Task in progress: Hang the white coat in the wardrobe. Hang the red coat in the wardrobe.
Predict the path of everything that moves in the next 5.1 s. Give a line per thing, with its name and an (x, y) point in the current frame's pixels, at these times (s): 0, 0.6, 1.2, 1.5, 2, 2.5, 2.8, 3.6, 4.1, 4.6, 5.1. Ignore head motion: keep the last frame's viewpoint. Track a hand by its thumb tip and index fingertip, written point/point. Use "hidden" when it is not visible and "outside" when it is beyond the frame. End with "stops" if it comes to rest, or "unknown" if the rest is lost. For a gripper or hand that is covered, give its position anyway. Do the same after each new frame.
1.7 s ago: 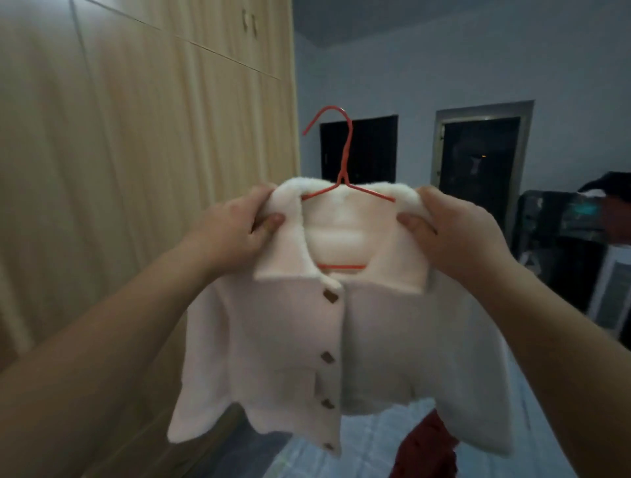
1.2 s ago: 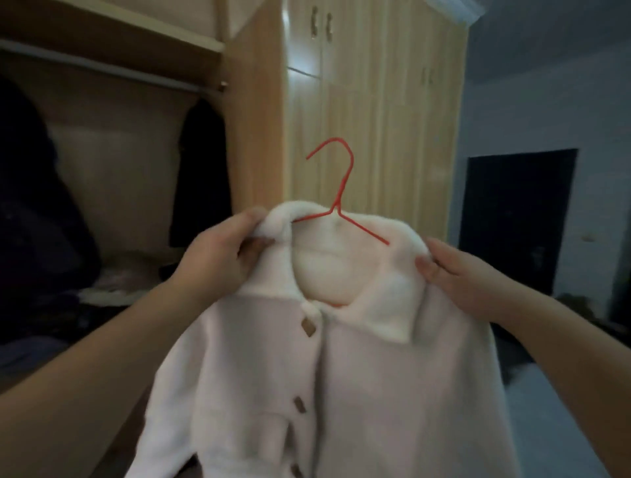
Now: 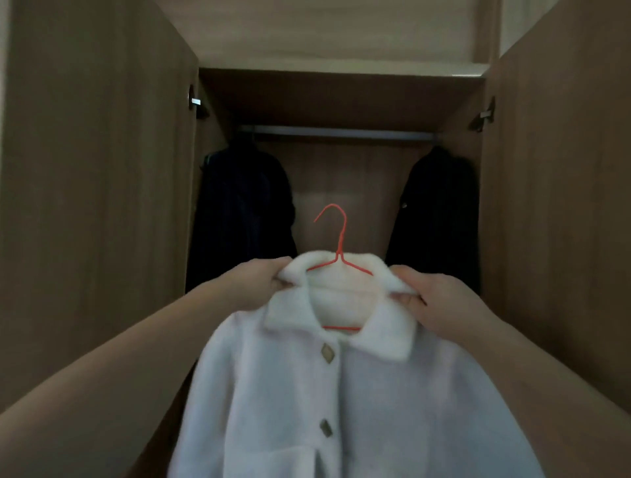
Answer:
white coat on a red hanger: (340, 384) (350, 267) (382, 212) (389, 208) (377, 225) (375, 243) stops
left hand: (292, 280)/(298, 273) (317, 222)/(315, 208) (346, 184)/(346, 165) (354, 177)/(353, 158) (356, 199)/(354, 179) (426, 336)/(433, 306) outside/(556, 464) unknown
right hand: (395, 292)/(386, 270) (380, 212)/(388, 209) (408, 164)/(414, 166) (411, 161)/(413, 162) (395, 188)/(403, 167) (446, 338)/(458, 306) outside unknown

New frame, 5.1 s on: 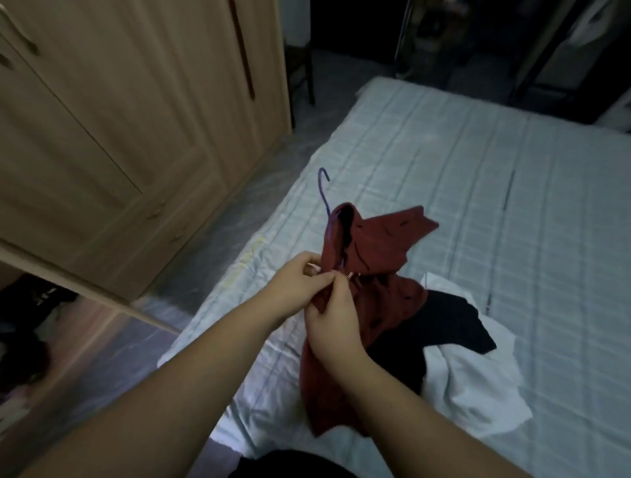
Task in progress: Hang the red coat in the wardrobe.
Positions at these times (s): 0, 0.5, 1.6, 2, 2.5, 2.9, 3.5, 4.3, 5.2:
red patterned coat on a purple hanger: (365, 291) (317, 291) (602, 121) outside (617, 147) (620, 82) hidden hidden hidden
left hand: (333, 275)/(331, 269) (274, 220)/(278, 210) unknown
right hand: (308, 299)/(314, 278) (376, 272)/(359, 257) unknown

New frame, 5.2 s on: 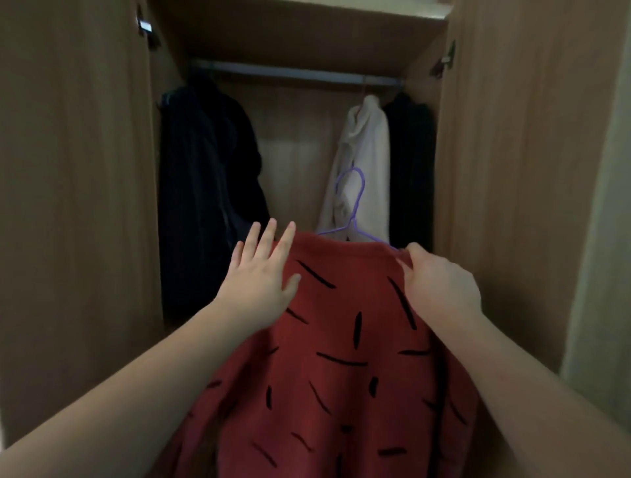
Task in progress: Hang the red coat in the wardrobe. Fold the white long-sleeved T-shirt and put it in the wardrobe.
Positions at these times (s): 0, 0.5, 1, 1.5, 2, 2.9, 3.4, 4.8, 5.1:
red patterned coat on a purple hanger: (340, 365) (330, 225) (326, 165) (334, 147) (326, 155) (322, 184) hidden hidden hidden
left hand: (299, 272)/(289, 220) (284, 187)/(277, 154) (307, 132)/(302, 106) (310, 112)/(304, 88) (305, 130)/(300, 107) (343, 228)/(341, 201) outside/(578, 439) unknown
right hand: (401, 259)/(407, 263) (365, 166)/(370, 172) (363, 119)/(363, 115) (364, 93)/(364, 96) (351, 110)/(353, 109) (367, 245)/(377, 223) outside unknown

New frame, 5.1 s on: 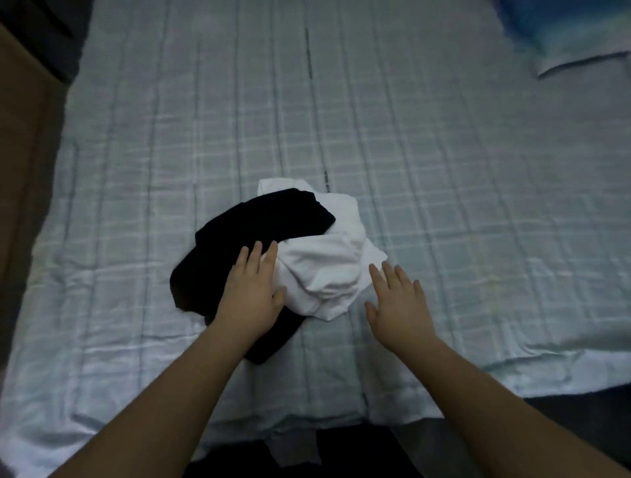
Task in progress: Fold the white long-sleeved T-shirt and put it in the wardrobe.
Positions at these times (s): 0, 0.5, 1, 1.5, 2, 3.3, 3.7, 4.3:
white long-sleeved T-shirt: (325, 264) (324, 265) (323, 258) (394, 286) (530, 245) outside outside outside
left hand: (283, 283)/(270, 241) (278, 267)/(275, 263) (288, 316)/(282, 299) (402, 356)/(375, 294) outside/(608, 223) outside (578, 32)/(530, 11) outside
right hand: (368, 298)/(377, 262) (338, 295)/(339, 258) (318, 295)/(314, 282) (440, 267)/(429, 261) outside/(629, 182) unknown

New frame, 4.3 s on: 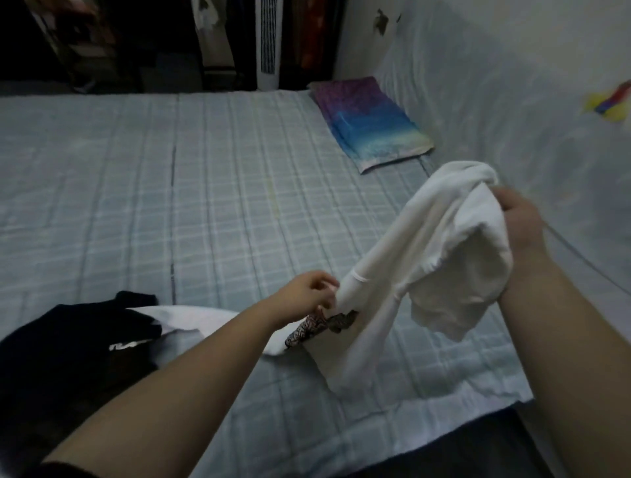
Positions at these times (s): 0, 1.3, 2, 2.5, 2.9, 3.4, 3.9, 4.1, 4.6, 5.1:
white long-sleeved T-shirt: (404, 281) (156, 366) outside outside outside outside hidden hidden hidden (232, 424)
left hand: (330, 292)/(335, 291) (86, 349)/(122, 349) outside/(72, 440) outside outside unknown
right hand: (476, 190)/(446, 190) (208, 331)/(190, 293) (98, 442)/(70, 449) (219, 402)/(171, 377) (95, 461)/(13, 455) outside outside unknown

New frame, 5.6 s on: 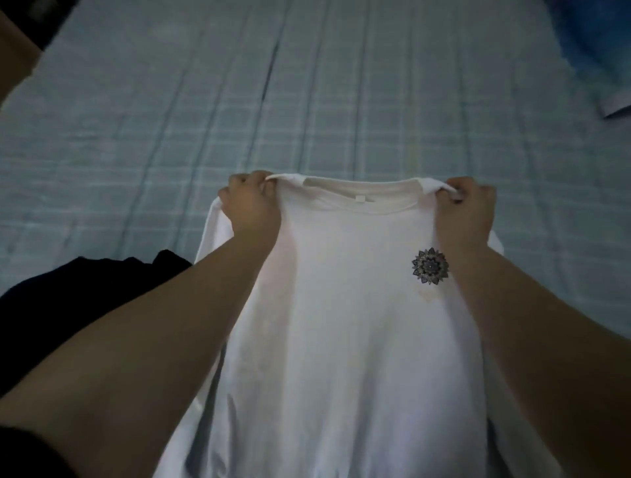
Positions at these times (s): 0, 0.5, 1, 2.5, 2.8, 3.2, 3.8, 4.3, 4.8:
white long-sleeved T-shirt: (355, 335) (356, 302) (357, 315) (340, 351) (341, 358) (339, 352) (375, 388) (407, 370) (400, 362)
left hand: (266, 182)/(267, 180) (307, 216)/(299, 192) (319, 217)/(317, 194) outside outside outside outside/(617, 433) outside outside
right hand: (443, 195)/(442, 191) (414, 220)/(415, 208) (408, 224)/(410, 200) outside outside outside outside outside outside

